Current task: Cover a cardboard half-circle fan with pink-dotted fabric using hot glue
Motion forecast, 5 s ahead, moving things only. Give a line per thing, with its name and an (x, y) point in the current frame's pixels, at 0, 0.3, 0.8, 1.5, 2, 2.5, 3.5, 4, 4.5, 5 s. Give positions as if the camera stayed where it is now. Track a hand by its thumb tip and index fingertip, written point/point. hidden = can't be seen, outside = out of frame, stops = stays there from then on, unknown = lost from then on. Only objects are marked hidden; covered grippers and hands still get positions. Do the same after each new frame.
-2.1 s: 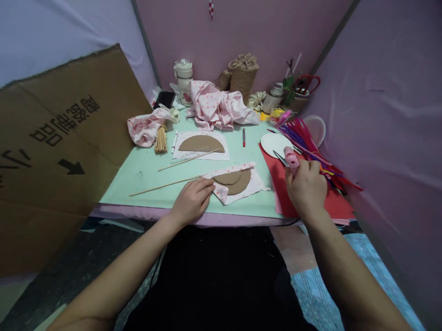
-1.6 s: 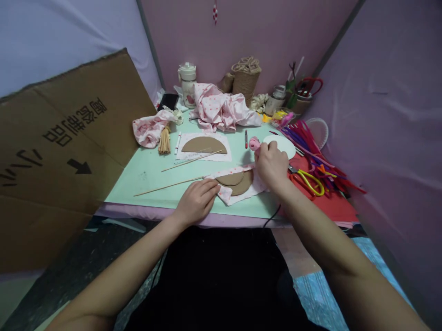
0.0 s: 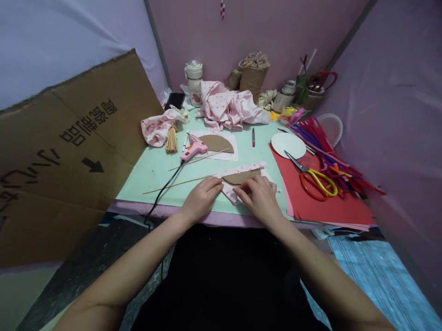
left hand: (219, 191)/(227, 187) (219, 191)/(228, 188) (221, 191)/(229, 187) (223, 191)/(231, 187) (226, 191)/(231, 188) (232, 192)/(232, 192) (232, 192)/(232, 186) (234, 190)/(232, 191) (233, 187)/(232, 190) (232, 185)/(231, 188)
right hand: (236, 187)/(242, 192) (240, 182)/(242, 186) (240, 179)/(242, 181) (239, 205)/(245, 202) (240, 195)/(240, 197) (240, 194)/(240, 195) (309, 185)/(313, 185) (307, 181)/(313, 176) (255, 197)/(256, 185) (256, 192)/(260, 190)

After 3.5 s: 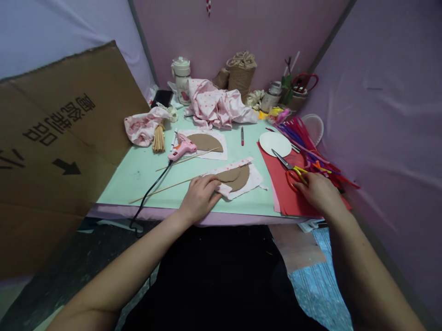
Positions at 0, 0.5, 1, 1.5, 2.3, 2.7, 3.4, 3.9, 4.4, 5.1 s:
left hand: (221, 191)/(221, 185) (223, 189)/(221, 190) (222, 186)/(221, 189) (221, 184)/(221, 187) (219, 184)/(220, 186) (218, 185)/(224, 182) (238, 182)/(227, 182) (231, 181)/(226, 182) (232, 178)/(226, 182) (228, 186)/(224, 185)
right hand: (294, 181)/(298, 181) (292, 178)/(298, 173) (244, 196)/(245, 184) (245, 190)/(249, 188) (243, 180)/(243, 181) (241, 178)/(242, 180) (241, 177)/(242, 180) (242, 176)/(243, 179) (235, 179)/(243, 180) (232, 179)/(242, 180)

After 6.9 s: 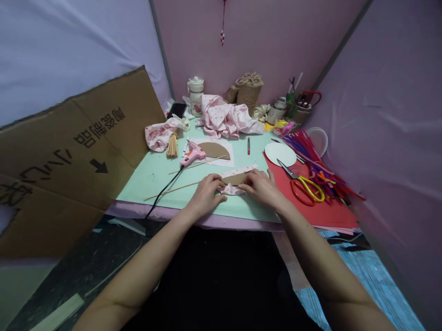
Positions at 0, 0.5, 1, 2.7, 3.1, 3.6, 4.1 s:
pink hot glue gun: (194, 154) (194, 154) (194, 154) (192, 142) (197, 171) (207, 182) (209, 182)
left hand: (224, 195)/(225, 189) (222, 195)/(225, 192) (222, 195)/(224, 192) (190, 149)/(188, 147) (202, 180)/(199, 185) (211, 192)/(204, 200) (213, 191)/(200, 202)
right hand: (238, 184)/(245, 186) (229, 187)/(225, 184) (231, 185)/(232, 187) (234, 196)/(233, 198) stops

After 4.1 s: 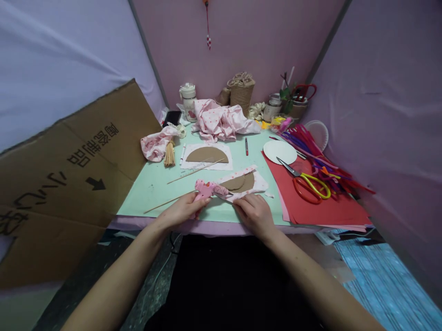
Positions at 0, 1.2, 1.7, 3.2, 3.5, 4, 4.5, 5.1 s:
pink hot glue gun: (207, 189) (199, 192) (201, 195) (168, 182) stops
left hand: (212, 198)/(200, 210) (206, 201)/(191, 211) (203, 204)/(200, 205) (230, 194)/(224, 194) (229, 191)/(224, 194) (229, 190)/(224, 194) (235, 211)/(238, 208) (237, 208)/(238, 205)
right hand: (236, 202)/(235, 205) (237, 202)/(235, 205) (237, 202)/(235, 205) (232, 185)/(231, 188) (245, 188)/(237, 185) (241, 202)/(232, 193) (242, 202)/(229, 189) (305, 185)/(308, 186)

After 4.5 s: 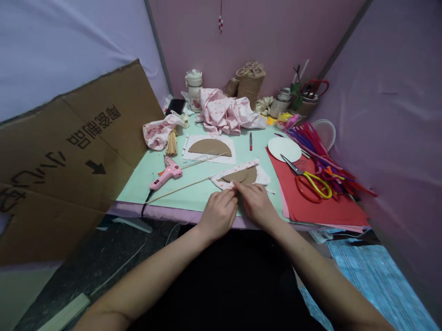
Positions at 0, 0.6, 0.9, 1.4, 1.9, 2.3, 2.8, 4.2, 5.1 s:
scissors with red and yellow handles: (304, 177) (303, 175) (305, 176) (282, 194) (262, 189) (261, 190) (261, 190) (271, 187) (306, 182)
small pink fabric scrap: hidden hidden hidden hidden hidden hidden hidden (229, 164) (288, 179)
left hand: (236, 204)/(239, 201) (238, 202)/(238, 199) (227, 184)/(230, 182) (227, 179)/(230, 181) (227, 180)/(230, 182) (229, 180)/(231, 182) (229, 180)/(231, 182) (229, 163)/(230, 163) (234, 205)/(241, 202)
right hand: (243, 196)/(231, 183) (307, 184)/(309, 185) (311, 187)/(314, 186) (282, 205)/(283, 190) (267, 200)/(265, 190) (265, 199)/(267, 194) (264, 198)/(274, 196) (270, 196)/(276, 190) (260, 204)/(248, 192)

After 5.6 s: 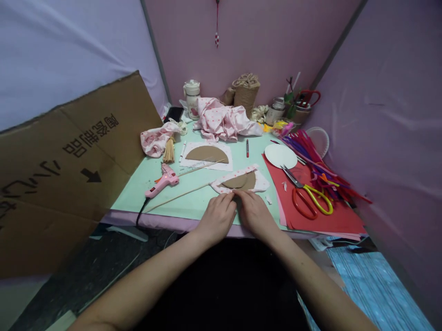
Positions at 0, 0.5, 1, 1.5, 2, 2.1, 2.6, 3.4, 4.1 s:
left hand: (233, 210)/(234, 206) (225, 188)/(230, 185) (225, 183)/(231, 183) (224, 185)/(231, 180) (224, 185)/(231, 181) (224, 186)/(231, 181) (224, 185)/(230, 181) (205, 181)/(213, 169) (196, 200)/(198, 195)
right hand: (244, 204)/(233, 191) (249, 206)/(239, 197) (232, 205)/(226, 192) (231, 209)/(224, 197) (229, 204)/(224, 191) (230, 204)/(224, 190) (232, 204)/(228, 192) (248, 202)/(244, 190) (263, 201)/(256, 193)

